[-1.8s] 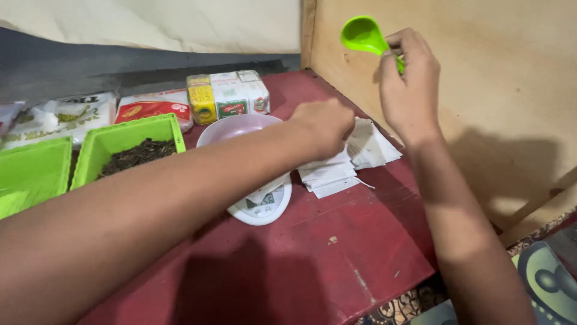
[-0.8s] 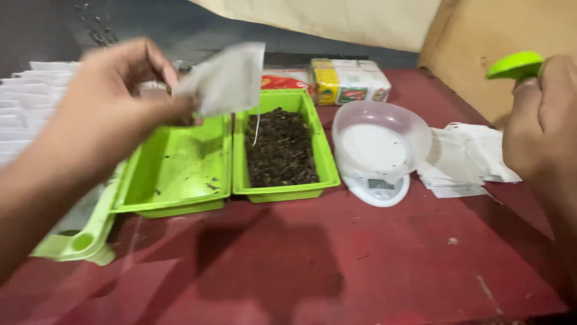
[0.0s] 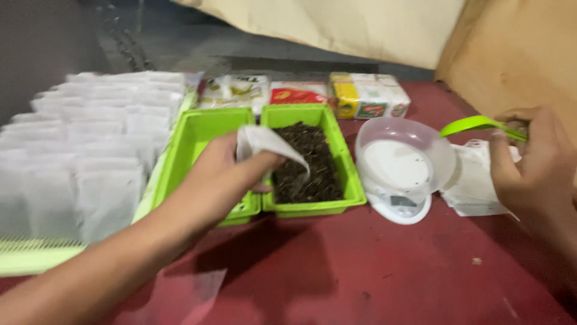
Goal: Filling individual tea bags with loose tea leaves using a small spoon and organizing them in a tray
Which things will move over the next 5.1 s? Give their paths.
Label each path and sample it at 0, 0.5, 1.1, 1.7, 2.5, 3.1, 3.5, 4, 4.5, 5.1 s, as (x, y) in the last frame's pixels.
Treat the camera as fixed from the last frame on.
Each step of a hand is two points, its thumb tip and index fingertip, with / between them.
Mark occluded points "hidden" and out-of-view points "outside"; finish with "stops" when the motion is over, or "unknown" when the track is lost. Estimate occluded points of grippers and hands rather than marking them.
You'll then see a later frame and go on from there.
green plastic spoon: (480, 124) (346, 119) (295, 122) (299, 140) (324, 118) (319, 106) stops
white drawstring tea bag: (267, 147) (254, 165) (243, 181) (237, 123) (257, 130) (266, 141) (267, 141) (270, 148) stops
left hand: (277, 156)/(288, 152) (270, 151)/(271, 142) (250, 158)/(236, 142) (227, 79)/(236, 93) (252, 108)/(251, 107) (270, 121)/(267, 116) (267, 120)/(264, 113) (275, 128)/(273, 123) (281, 133)/(274, 119) (277, 123)/(278, 131)
right hand: (502, 134)/(505, 117) (369, 111)/(370, 103) (340, 114)/(312, 99) (349, 127)/(308, 128) (338, 107)/(319, 118) (332, 94)/(337, 93) (330, 93)/(328, 89) (330, 90)/(334, 87) (330, 85)/(333, 81) (331, 87)/(334, 86)

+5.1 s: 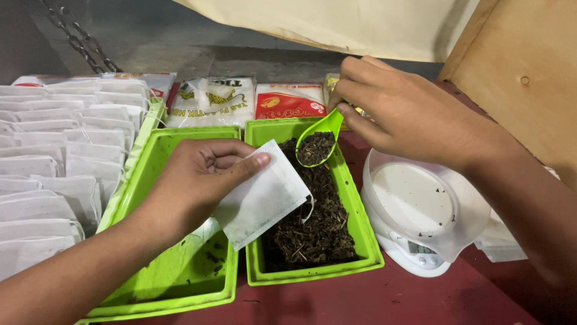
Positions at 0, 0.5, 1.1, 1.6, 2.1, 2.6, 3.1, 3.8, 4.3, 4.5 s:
green plastic spoon: (325, 135) (321, 137) (320, 134) (309, 120) (288, 118) (310, 96) (315, 137) (297, 167) (291, 201) (292, 203)
white drawstring tea bag: (263, 195) (265, 197) (267, 189) (290, 179) (284, 159) (275, 159) (237, 136) (227, 138) (219, 135) (222, 141)
left hand: (268, 160)/(269, 168) (276, 174)/(273, 162) (267, 160)/(269, 153) (274, 174)/(273, 142) (263, 156)/(268, 132) (251, 143)/(249, 141) (213, 109)/(202, 109) (202, 109)/(225, 129) (192, 105)/(226, 112) (195, 108)/(228, 121)
right hand: (341, 111)/(344, 109) (336, 109)/(335, 108) (333, 108)/(332, 110) (328, 102)/(323, 98) (318, 98)/(301, 90) (344, 60)/(348, 77) (344, 117)/(345, 123) (323, 145)/(313, 142) (305, 187)/(306, 182) (308, 189)/(310, 185)

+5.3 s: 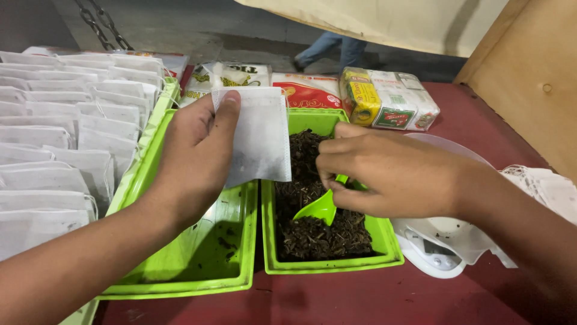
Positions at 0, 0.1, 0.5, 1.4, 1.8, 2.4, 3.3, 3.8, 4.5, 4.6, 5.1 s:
green plastic spoon: (321, 207) (321, 207) (318, 212) (362, 141) (372, 120) (355, 128) (345, 104) (340, 110) (337, 109) (341, 108) (331, 109)
white drawstring tea bag: (256, 135) (256, 138) (263, 145) (283, 167) (293, 184) (291, 192) (292, 167) (285, 168) (283, 175) (285, 175) (283, 166)
left hand: (233, 93)/(240, 130) (236, 96)/(255, 120) (244, 100)/(256, 131) (288, 137)/(289, 149) (307, 158)/(288, 145) (312, 169)/(297, 161) (293, 142)/(297, 129) (277, 120)/(267, 149) (283, 129)/(271, 139) (285, 129)/(273, 138) (284, 123)/(268, 126)
right hand: (327, 195)/(337, 191) (325, 194)/(335, 192) (322, 198)/(333, 198) (378, 123)/(381, 124) (390, 98)/(392, 101) (374, 106)/(375, 104) (372, 90)/(374, 87) (362, 96)/(367, 93) (361, 92)/(367, 93) (363, 91)/(374, 95) (352, 95)/(359, 95)

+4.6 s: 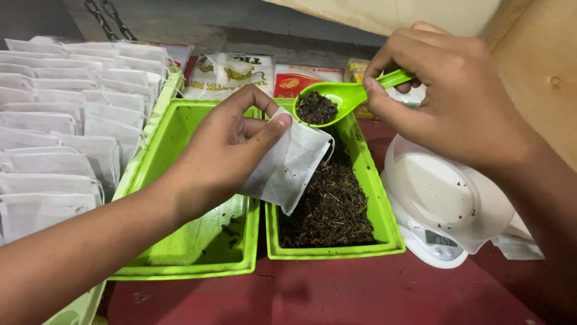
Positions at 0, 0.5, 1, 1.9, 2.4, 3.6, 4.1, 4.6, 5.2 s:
green plastic spoon: (344, 96) (335, 97) (323, 87) (353, 175) (349, 198) (325, 199) (343, 166) (350, 186) (323, 178)
white drawstring tea bag: (288, 162) (286, 154) (291, 151) (301, 161) (303, 151) (277, 133) (272, 122) (271, 121) (268, 121)
left hand: (288, 117)/(276, 126) (287, 110)/(271, 113) (300, 136)/(292, 102) (306, 134)/(317, 133) (290, 118)/(281, 127) (274, 105)/(262, 104) (267, 97)/(255, 96) (264, 93)/(257, 87) (260, 92)/(255, 86)
right hand: (367, 78)/(377, 83) (356, 82)/(363, 82) (353, 79)/(355, 60) (362, 155)/(376, 159) (352, 179)/(335, 173) (328, 184)/(331, 182) (356, 147)/(356, 148) (366, 167)/(376, 164) (329, 165)/(345, 149)

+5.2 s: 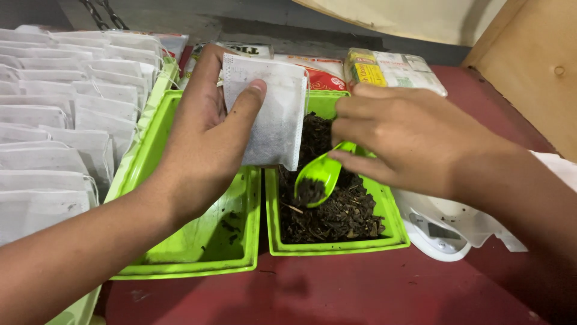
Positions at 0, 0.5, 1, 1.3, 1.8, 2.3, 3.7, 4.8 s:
green plastic spoon: (325, 172) (321, 194) (333, 190) (361, 134) (378, 88) (353, 102) (341, 136) (372, 82)
white drawstring tea bag: (267, 112) (266, 112) (271, 113) (283, 124) (308, 170) (309, 169) (298, 138) (306, 163)
left hand: (258, 81)/(253, 75) (255, 81)/(253, 74) (258, 81)/(254, 73) (275, 100)/(261, 93) (321, 145)/(322, 152) (328, 153)/(338, 152) (294, 115)/(301, 105) (311, 132)/(299, 126)
right hand: (331, 159)/(347, 141) (327, 185)/(327, 176) (338, 173)/(350, 174) (377, 117)/(372, 117) (396, 70)/(405, 73) (371, 84)/(377, 80) (354, 122)/(371, 122) (393, 63)/(398, 64)

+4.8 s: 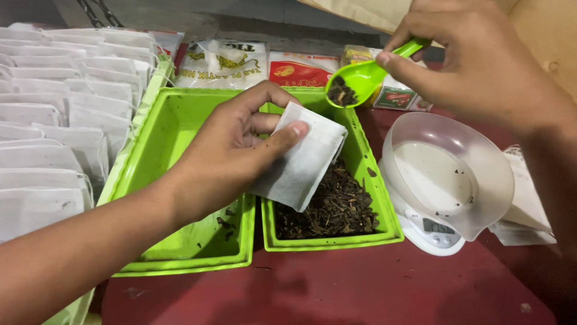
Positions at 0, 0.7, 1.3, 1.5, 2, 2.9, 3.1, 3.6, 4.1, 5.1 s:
green plastic spoon: (365, 78) (350, 92) (321, 92) (305, 100) (369, 79) (351, 197) (351, 197) (351, 197) (351, 197) (361, 195)
white drawstring tea bag: (298, 157) (301, 158) (296, 153) (296, 150) (293, 153) (528, 155) (518, 120) (452, 161) (444, 159) (444, 159)
left hand: (303, 126)/(292, 121) (310, 134)/(312, 129) (305, 130)/(303, 109) (302, 125)/(302, 101) (303, 120)/(304, 117) (565, 97)/(548, 80) (546, 82)/(532, 79) (450, 137)/(464, 128) (434, 121)/(435, 124) (390, 209)/(391, 193)
right hand: (384, 58)/(390, 59) (365, 63)/(375, 74) (330, 77)/(353, 66) (318, 83)/(344, 86) (408, 43)/(440, 65) (557, 191)/(549, 160) outside outside/(570, 163) outside/(556, 176) (542, 191)/(530, 192)

